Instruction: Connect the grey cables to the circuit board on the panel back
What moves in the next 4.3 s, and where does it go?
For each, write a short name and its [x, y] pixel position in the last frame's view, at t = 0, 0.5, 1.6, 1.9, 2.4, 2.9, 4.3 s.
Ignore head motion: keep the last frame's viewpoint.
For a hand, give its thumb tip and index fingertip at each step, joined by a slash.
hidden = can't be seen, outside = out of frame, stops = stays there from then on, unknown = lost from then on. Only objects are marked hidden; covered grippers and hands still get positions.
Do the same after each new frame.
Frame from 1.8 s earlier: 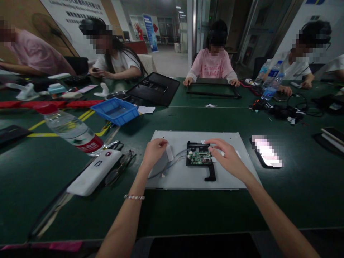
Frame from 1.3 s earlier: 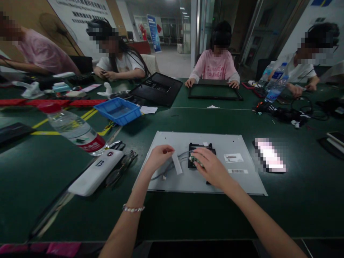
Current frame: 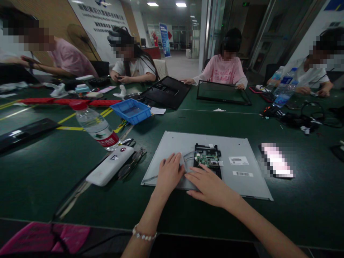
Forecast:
long white tape strip: [182, 162] [181, 156] [178, 149] [178, 149] [178, 149] hidden [175, 150]
small white tape piece: [211, 145] [211, 145] [211, 145] [213, 144] [228, 143] stops
left hand: [181, 166]/[182, 155] [182, 169]/[186, 162] [182, 162]/[181, 151] [182, 163]/[181, 152] [181, 161]/[180, 150] [197, 140]/[197, 132] [182, 139]/[186, 137]
right hand: [189, 194]/[185, 177] [228, 159]/[224, 156] [219, 149]/[216, 143] [215, 144]/[212, 145] [233, 146]/[228, 143] [235, 144]/[231, 141] [234, 145]/[230, 140]

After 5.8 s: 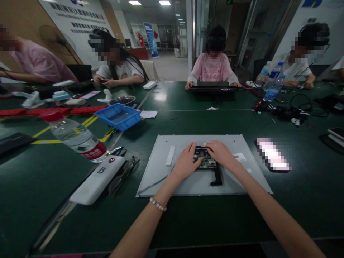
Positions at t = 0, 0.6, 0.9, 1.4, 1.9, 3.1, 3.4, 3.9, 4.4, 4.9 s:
long white tape strip: [170, 156] [170, 156] [170, 156] [170, 156] [170, 156] [170, 156] [170, 156] [174, 156] [180, 169] [181, 169]
small white tape piece: [241, 156] [241, 156] [231, 156] [219, 159] [219, 160] stops
left hand: [201, 158]/[197, 143] [201, 158]/[197, 143] [201, 158]/[197, 143] [209, 161]/[213, 152] [216, 169]/[220, 159] [183, 144]/[187, 136] [172, 151]/[175, 147] [170, 147]/[170, 147] [177, 164]/[180, 161] [183, 172]/[182, 160]
right hand: [207, 149]/[204, 149] [232, 156]/[229, 152] [233, 157]/[230, 156] [222, 159]/[220, 158] [222, 160]/[221, 159] [226, 155]/[222, 155] [225, 156]/[221, 157] [225, 155]/[220, 155] [225, 155]/[220, 156] [222, 163]/[220, 160]

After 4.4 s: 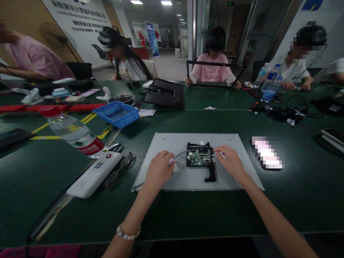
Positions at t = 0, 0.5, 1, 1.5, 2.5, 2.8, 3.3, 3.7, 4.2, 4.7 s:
long white tape strip: [174, 166] [175, 166] [173, 156] [167, 151] stops
small white tape piece: [202, 143] [202, 143] [202, 143] [202, 143] [219, 141] [219, 141] [219, 141] [219, 141] [218, 140] [210, 141]
small white tape piece: [214, 159] [214, 159] [225, 153] [235, 154] stops
left hand: [172, 161]/[175, 158] [177, 169]/[177, 157] [169, 169]/[175, 168] [167, 160]/[167, 161] [168, 160]/[168, 154] [176, 155]/[177, 145] [196, 145]/[195, 136] [196, 150]/[195, 141] stops
right hand: [219, 153]/[214, 153] [216, 161]/[214, 158] [228, 152]/[227, 151] [202, 147]/[199, 143] [226, 144]/[219, 142] [229, 145]/[223, 143] [226, 146]/[221, 142] [222, 146]/[219, 141] [220, 142]/[217, 143] [200, 143]/[199, 145]

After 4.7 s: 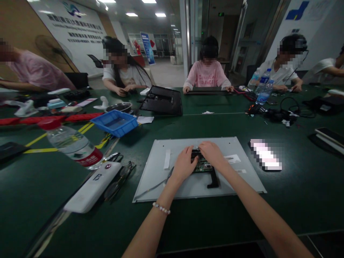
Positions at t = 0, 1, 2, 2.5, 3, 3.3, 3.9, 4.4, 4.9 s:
long white tape strip: [167, 159] [167, 159] [167, 159] [167, 159] [167, 159] [167, 159] [167, 161] [168, 162] [173, 170]
small white tape piece: [211, 146] [195, 148] stops
small white tape piece: [235, 157] [235, 157] [226, 159] [219, 164] [215, 162] stops
left hand: [196, 156]/[194, 146] [196, 157]/[191, 142] [210, 165]/[211, 157] [210, 165]/[211, 158] [212, 172]/[217, 169] [213, 173]/[217, 170] [184, 156]/[189, 148] [168, 156]/[171, 153] [170, 160]/[171, 162]
right hand: [201, 148]/[200, 150] [201, 150]/[197, 147] [229, 160]/[225, 159] [223, 162]/[220, 162] [218, 164]/[213, 160] [218, 165]/[214, 162] [221, 156]/[217, 154] [220, 159]/[215, 159] [218, 161]/[214, 160]

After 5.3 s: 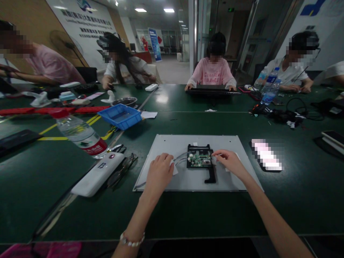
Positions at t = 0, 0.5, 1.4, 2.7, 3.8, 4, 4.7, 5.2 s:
long white tape strip: [174, 168] [175, 168] [168, 160] [161, 157] stops
small white tape piece: [195, 144] [195, 144] [195, 144] [196, 144] [193, 137] [193, 137] stops
small white tape piece: [214, 161] [214, 161] [213, 160] [229, 154] [227, 153] [228, 153] [231, 155] [233, 156]
left hand: [171, 163]/[174, 159] [173, 170]/[175, 161] [171, 174]/[175, 174] [194, 150]/[196, 146] [191, 140]/[193, 136] [190, 147]/[189, 135] [195, 157]/[194, 143] [194, 158]/[191, 142]
right hand: [217, 157]/[213, 156] [217, 157]/[213, 156] [216, 165]/[214, 164] [231, 153]/[228, 151] [231, 153]/[227, 151] [228, 155]/[224, 150] [220, 151]/[217, 147] [193, 141]/[193, 141]

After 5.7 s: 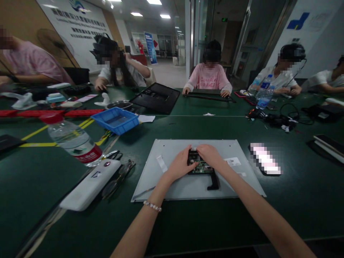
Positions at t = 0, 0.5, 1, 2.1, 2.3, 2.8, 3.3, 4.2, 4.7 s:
long white tape strip: [162, 163] [162, 163] [162, 163] [162, 163] [162, 163] [162, 163] [162, 163] [162, 163] [170, 159]
small white tape piece: [235, 161] [235, 161] [235, 161] [229, 161] [229, 161] [217, 165] stops
left hand: [197, 163]/[192, 146] [196, 164]/[191, 145] [197, 163]/[191, 144] [197, 163]/[192, 145] [197, 163]/[192, 144] [209, 169]/[215, 162] [212, 174]/[216, 171] [167, 153]/[166, 144] [163, 152]/[164, 152]
right hand: [199, 151]/[198, 153] [198, 151]/[196, 153] [205, 150]/[202, 147] [232, 163]/[229, 163] [232, 163]/[229, 162] [220, 164]/[219, 163] [218, 166]/[216, 165] [220, 163]/[217, 165] [220, 164]/[217, 166]

